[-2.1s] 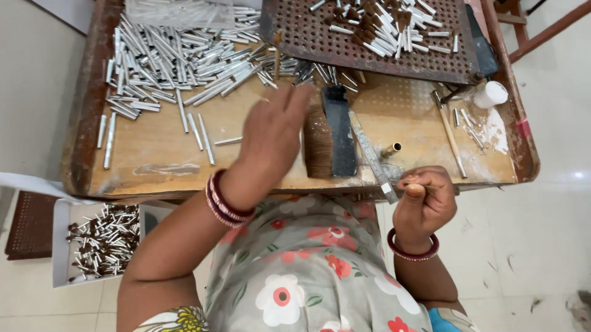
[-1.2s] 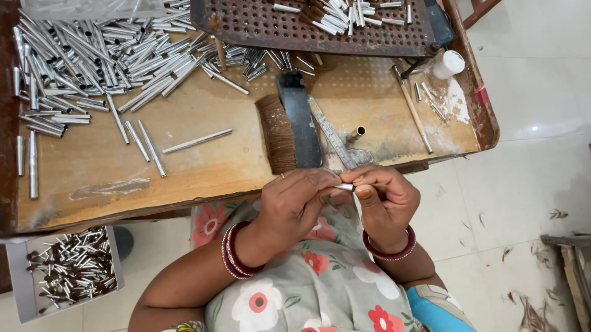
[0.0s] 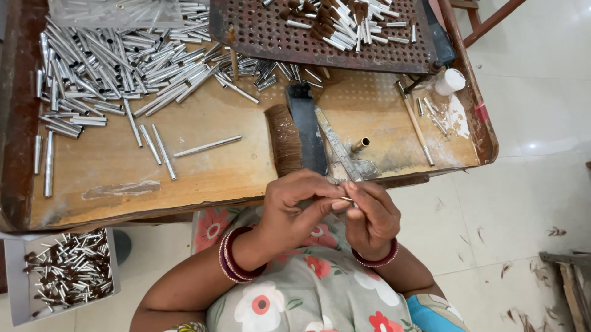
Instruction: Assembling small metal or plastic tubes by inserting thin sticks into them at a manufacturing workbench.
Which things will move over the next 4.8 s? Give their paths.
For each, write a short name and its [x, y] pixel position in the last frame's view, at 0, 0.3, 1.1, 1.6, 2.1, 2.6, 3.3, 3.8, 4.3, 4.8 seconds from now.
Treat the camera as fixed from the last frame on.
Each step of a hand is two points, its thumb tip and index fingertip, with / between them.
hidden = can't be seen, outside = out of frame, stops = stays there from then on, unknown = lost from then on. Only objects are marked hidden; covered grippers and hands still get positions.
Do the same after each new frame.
thin wooden stick with metal tip: [416, 124] [416, 124] [332, 179] [384, 131] [407, 115] stops
short silver tube: [345, 198] [315, 175] [288, 153] [311, 171] [335, 199] [340, 197] [374, 208] [371, 208] hidden hidden
small tuft of brown bristles: [356, 203] hidden hidden [301, 165] hidden hidden [369, 201] [364, 199] hidden hidden
left hand: [341, 204]/[341, 196] [323, 186]/[323, 177] [288, 159]/[290, 152] [311, 173]/[308, 169] [321, 192]/[326, 187] [319, 189]/[328, 185] [345, 244]/[340, 220] [336, 239]/[330, 218] [286, 185]/[261, 147] [263, 179]/[257, 128]
right hand: [354, 219]/[355, 187] [359, 163]/[365, 153] [353, 190]/[358, 184] [388, 150]/[394, 140] [337, 208]/[343, 196] [334, 206]/[343, 198] [377, 209]/[378, 203] [382, 213]/[379, 206] [368, 79]/[369, 66] [307, 187]/[313, 177]

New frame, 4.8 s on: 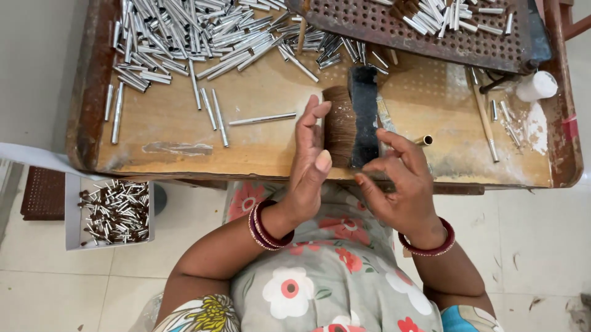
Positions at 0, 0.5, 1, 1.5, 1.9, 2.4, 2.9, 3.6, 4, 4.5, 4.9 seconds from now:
small tuft of brown bristles: hidden hidden [349, 153] [383, 167] [394, 174] [413, 184] [425, 150] hidden hidden hidden hidden
left hand: [325, 157]/[324, 102] [320, 161]/[327, 136] [334, 160]/[333, 151] [386, 164]/[370, 172] [392, 171]/[379, 177] [415, 180]/[405, 187] [405, 150]/[439, 102] [389, 145]/[410, 97] [330, 172]/[333, 97] [308, 123]/[302, 127] [315, 125]/[308, 118]
right hand: [360, 173]/[369, 164] [341, 154]/[345, 153] [360, 150]/[364, 147] [392, 171]/[394, 167] [417, 174]/[419, 168] [408, 191]/[414, 179] [438, 144]/[434, 143] [395, 185]/[433, 142] [407, 144]/[422, 136] [408, 143]/[424, 142] [404, 146]/[424, 145]

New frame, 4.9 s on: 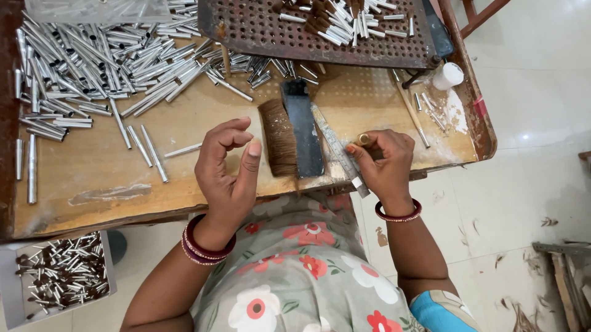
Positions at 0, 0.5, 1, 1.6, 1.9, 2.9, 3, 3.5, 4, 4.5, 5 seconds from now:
short silver tube: hidden hidden hidden hidden hidden [344, 185] [345, 185] [340, 186] [333, 189] [336, 189] [326, 160]
small tuft of brown bristles: hidden [362, 137] [364, 169] [352, 180] [367, 177] [359, 185] [359, 186] [350, 187] [349, 189] [348, 188] [339, 166]
left hand: [255, 143]/[247, 137] [257, 143]/[249, 142] [346, 166]/[348, 165] [350, 176]/[347, 185] [267, 108]/[251, 96] [329, 192]/[338, 175] [332, 191]/[337, 176] [326, 192]/[336, 179] [327, 193]/[329, 181] [330, 198]/[333, 181] [301, 166]/[298, 149]
right hand: [349, 146]/[366, 142] [361, 131]/[367, 127] [387, 167]/[381, 164] [351, 182]/[358, 174] [392, 176]/[392, 172] [373, 184]/[364, 178] [374, 186]/[365, 178] [347, 193]/[353, 181] [345, 201]/[353, 172] [356, 228]/[349, 174] [345, 167]/[349, 161]

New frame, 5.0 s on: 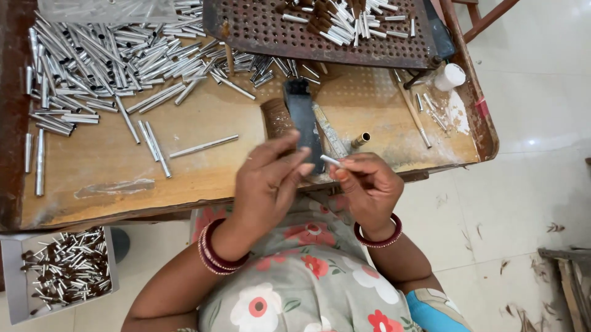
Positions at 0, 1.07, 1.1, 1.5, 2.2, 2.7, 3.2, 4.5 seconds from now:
thin wooden stick with metal tip: [413, 109] [329, 173] [329, 172] [372, 125] [405, 122] stops
short silver tube: [331, 160] [286, 146] [288, 147] [323, 170] [339, 199] [338, 201] [351, 201] hidden
small tuft of brown bristles: [344, 167] [322, 164] [321, 164] [312, 162] hidden hidden [349, 195] hidden
left hand: [307, 166]/[305, 149] [290, 155]/[292, 152] [292, 156]/[294, 153] [317, 175]/[321, 171] [324, 185]/[329, 184] [323, 186]/[327, 191] [344, 207]/[346, 202] [284, 164]/[272, 95]
right hand: [350, 168]/[354, 162] [351, 181]/[359, 179] [351, 181]/[358, 179] [365, 169]/[375, 152] [338, 206]/[345, 194] [338, 211]/[346, 201] [352, 218]/[366, 203] [363, 90]/[363, 73]

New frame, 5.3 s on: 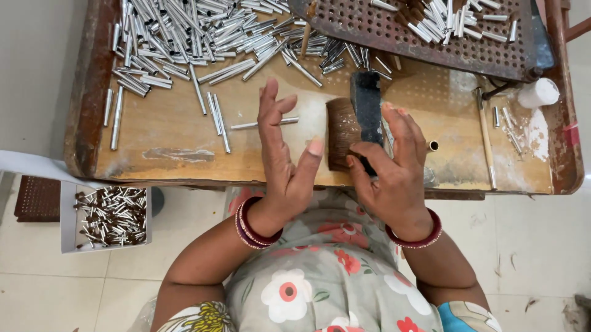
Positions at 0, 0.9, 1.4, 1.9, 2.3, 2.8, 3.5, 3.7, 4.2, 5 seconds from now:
brass cylinder mould: [431, 147] [431, 147] [431, 147] [431, 147] [431, 147] [431, 147] [431, 139] [429, 137] stops
small tuft of brown bristles: hidden [387, 159] [396, 174] [428, 147] [425, 146] hidden hidden hidden hidden [428, 164]
left hand: [313, 143]/[292, 104] [351, 165]/[345, 144] [398, 180]/[389, 181] [414, 145]/[445, 96] [406, 148]/[445, 97] [393, 134]/[392, 92] [310, 117]/[307, 116] [309, 120]/[308, 119] [310, 127]/[306, 121] [411, 160]/[412, 145]
right hand: [352, 158]/[358, 147] [397, 158]/[400, 152] [390, 189]/[395, 176] [433, 140]/[431, 140] [432, 143]/[430, 139] [410, 156]/[445, 121] [412, 141]/[427, 135] [408, 143]/[425, 138] [411, 138]/[426, 137] [455, 164]/[446, 160]

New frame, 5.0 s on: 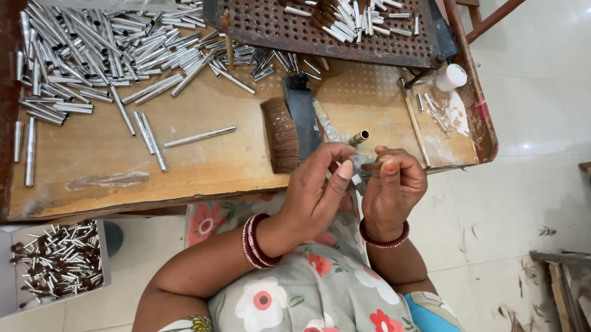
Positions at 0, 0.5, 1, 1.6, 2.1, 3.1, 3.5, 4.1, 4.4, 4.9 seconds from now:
short silver tube: hidden hidden hidden hidden hidden [353, 192] [347, 192] [353, 193] [345, 191] [293, 148]
small tuft of brown bristles: [370, 167] [354, 174] [382, 172] [376, 171] [375, 187] [366, 194] [369, 194] [368, 192] [357, 199] hidden
left hand: [349, 168]/[349, 153] [351, 175]/[348, 182] [215, 79]/[216, 73] [178, 60]/[180, 53] [321, 176]/[347, 155] [337, 192]/[344, 182] [334, 193]/[340, 185] [344, 198]/[344, 187] [344, 201]/[346, 186] [299, 157]/[301, 154]
right hand: [392, 164]/[386, 161] [355, 191]/[359, 170] [395, 171]/[395, 168] [383, 175]/[386, 168] [388, 189]/[384, 181] [369, 193]/[370, 188] [353, 216]/[360, 182] [376, 248]/[388, 175] [363, 207]/[364, 190] [410, 137]/[415, 137]

